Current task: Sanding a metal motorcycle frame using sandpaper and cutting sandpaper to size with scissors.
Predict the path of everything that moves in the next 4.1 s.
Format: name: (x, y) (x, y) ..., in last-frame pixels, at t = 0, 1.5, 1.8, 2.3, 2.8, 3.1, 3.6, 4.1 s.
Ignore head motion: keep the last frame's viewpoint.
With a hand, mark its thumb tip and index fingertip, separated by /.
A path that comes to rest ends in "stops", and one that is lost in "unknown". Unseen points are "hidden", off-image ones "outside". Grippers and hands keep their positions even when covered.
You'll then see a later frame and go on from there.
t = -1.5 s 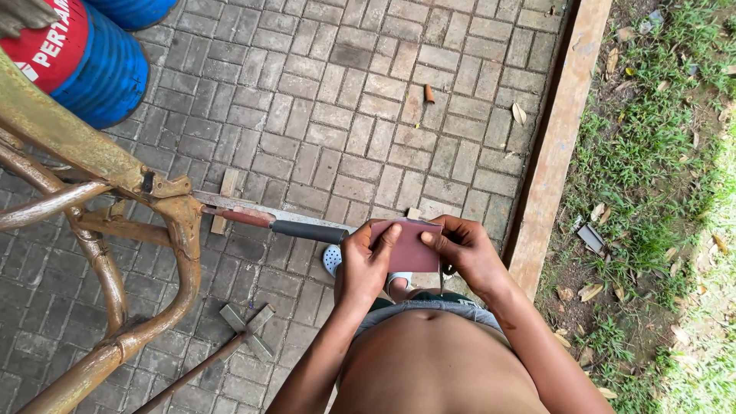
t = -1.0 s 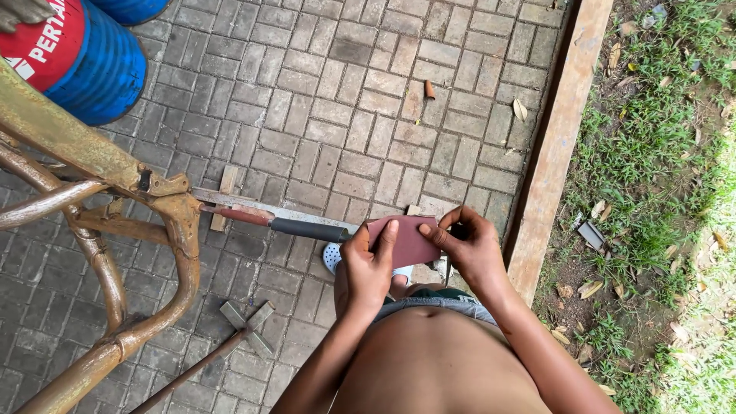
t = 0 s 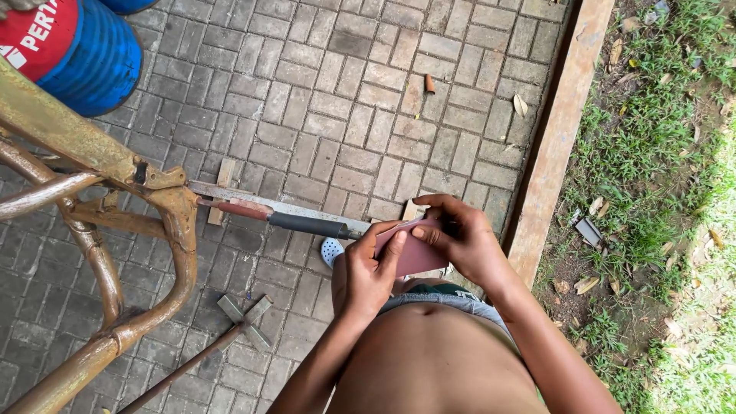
maroon sandpaper piece: (414, 250) (405, 249) (390, 241) (394, 237) (368, 230) (377, 231) (342, 162) (376, 168)
black-handled scissors: hidden (436, 217) (462, 221) (428, 186) (387, 180) (386, 177) (412, 228) (413, 215)
left hand: (401, 230)/(406, 223) (413, 242)/(399, 239) (392, 224)/(388, 234) (402, 216)/(405, 232) (387, 213)/(381, 218) (384, 218)/(378, 219) (328, 164)/(338, 161) (359, 158)/(369, 168)
right hand: (411, 235)/(414, 206) (415, 222)/(405, 224) (488, 153)/(480, 161) (488, 161)/(470, 167) (398, 210)/(401, 172) (389, 208)/(388, 177) (414, 255)/(394, 237) (396, 242)/(385, 227)

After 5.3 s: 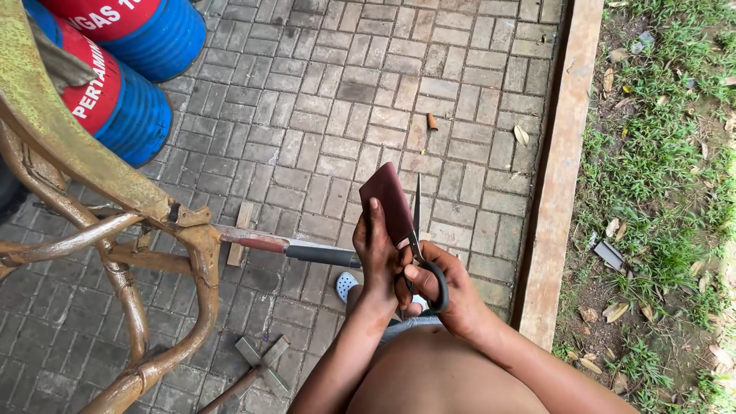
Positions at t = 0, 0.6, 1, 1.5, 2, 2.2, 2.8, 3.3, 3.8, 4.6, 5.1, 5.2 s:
maroon sandpaper piece: (388, 204) (380, 209) (380, 209) (375, 210) (394, 211) (394, 206) (369, 195) (377, 197) (374, 201) (342, 242) (366, 248) (377, 245)
black-handled scissors: (416, 253) (420, 260) (420, 263) (412, 268) (433, 263) (431, 263) (419, 266) (415, 251) (406, 256) (446, 246) (450, 247) (452, 249)
left hand: (377, 200)/(389, 219) (366, 194)/(382, 211) (364, 203)/(383, 211) (357, 213)/(368, 194) (374, 210)/(392, 223) (376, 206)/(393, 215) (350, 197)/(366, 191) (361, 191)/(384, 211) (356, 183)/(375, 193) (322, 237)/(346, 250) (346, 241)/(368, 252) (357, 239)/(380, 246)
right hand: (406, 270)/(399, 266) (411, 283)/(403, 274) (409, 289)/(400, 276) (402, 294)/(403, 290) (427, 290)/(419, 279) (416, 291)/(417, 284) (415, 296)/(403, 280) (403, 279)/(396, 267) (390, 288)/(391, 278) (437, 259)/(441, 240) (444, 251)/(443, 242) (440, 252)/(439, 244)

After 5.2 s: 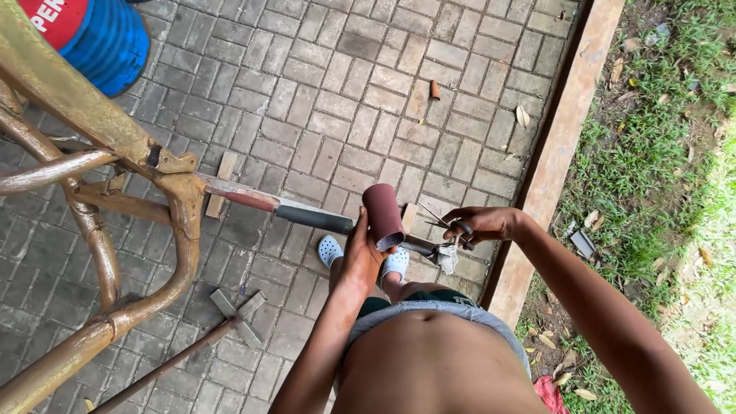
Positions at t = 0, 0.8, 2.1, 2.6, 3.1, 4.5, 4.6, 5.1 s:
maroon sandpaper piece: (383, 215) (435, 198) hidden hidden (434, 175) (410, 216) (414, 215) (403, 204)
black-handled scissors: (453, 227) (452, 246) hidden hidden hidden (458, 249) stops
left hand: (362, 206)/(385, 216) (418, 192)/(424, 205) unknown
right hand: (443, 229)/(439, 220) (448, 264)/(435, 243) unknown

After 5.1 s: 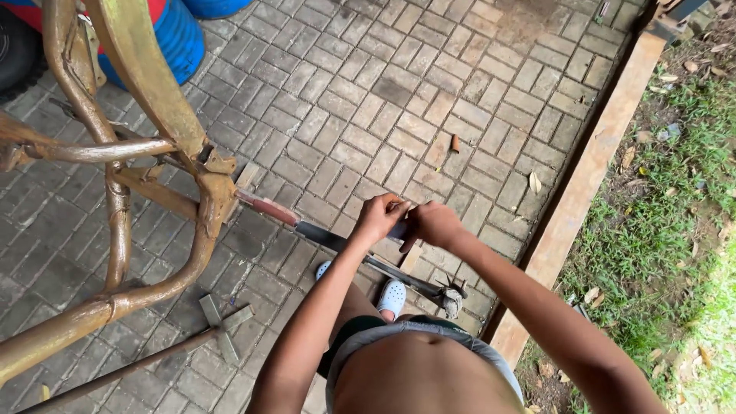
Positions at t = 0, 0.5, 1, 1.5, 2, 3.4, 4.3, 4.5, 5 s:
maroon sandpaper piece: (406, 237) (396, 215) (450, 219) (411, 223) (393, 276) (406, 238) (422, 239) (423, 238) (411, 246)
maroon sandpaper piece: hidden hidden (365, 178) (362, 230) (384, 291) (398, 269) (402, 278) stops
left hand: (406, 205)/(402, 211) (393, 192)/(394, 191) (371, 152)/(375, 158) (370, 200)/(370, 206) (389, 246)/(392, 246) (404, 276)/(407, 281) (373, 272)/(352, 259) (359, 257)/(338, 243) (406, 249)/(403, 247)
right hand: (406, 234)/(414, 232) (401, 225)/(400, 210) (467, 222)/(463, 223) (415, 222)/(413, 228) (398, 265)/(396, 271) (402, 240)/(396, 240) (425, 235)/(417, 246) (423, 242)/(411, 248) (412, 240)/(408, 255)

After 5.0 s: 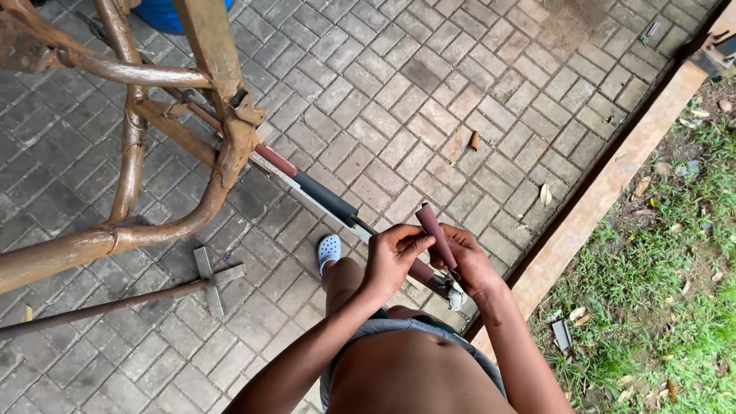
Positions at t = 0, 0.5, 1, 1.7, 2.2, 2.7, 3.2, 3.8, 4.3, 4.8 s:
maroon sandpaper piece: (436, 236) (446, 240) (439, 245) (479, 240) (424, 223) (285, 265) (103, 403) outside outside outside
left hand: (435, 238)/(431, 236) (414, 234)/(415, 239) (422, 242)/(421, 241) (298, 174)/(301, 178) (406, 243)/(388, 214) (276, 269)/(291, 278) (89, 384)/(110, 396) outside outside unknown
right hand: (438, 230)/(431, 244) (446, 233)/(438, 244) (442, 235)/(433, 250) (481, 238)/(478, 254) (431, 235)/(436, 239) (302, 279)/(321, 288) outside/(93, 399) outside outside outside

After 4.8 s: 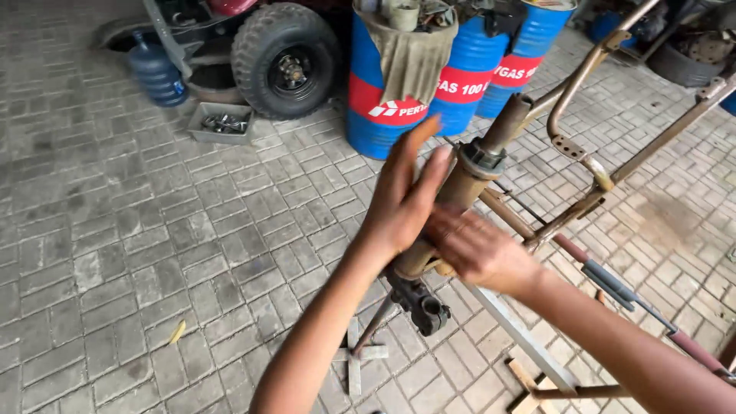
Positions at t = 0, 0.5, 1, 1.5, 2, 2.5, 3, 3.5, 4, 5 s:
maroon sandpaper piece: (445, 221) (436, 218) (410, 226) (398, 241) (433, 206) (408, 193) (425, 212) (437, 207) (469, 207) (489, 186)
left hand: (444, 153)/(443, 124) (528, 106)/(518, 134) (505, 122)/(507, 133) (431, 219)/(455, 176) (502, 146)/(512, 145) (503, 141)/(510, 146) (498, 134)/(495, 144) (514, 129)/(502, 146) (522, 125)/(506, 150) (503, 146)/(499, 106)
right hand: (429, 244)/(433, 232) (426, 241)/(418, 222) (401, 250)/(402, 236) (373, 254)/(387, 247) (408, 219)/(402, 222) (400, 203)/(394, 196) (427, 229)/(429, 205) (431, 222)/(434, 199) (466, 217)/(462, 209) (490, 183)/(479, 215)

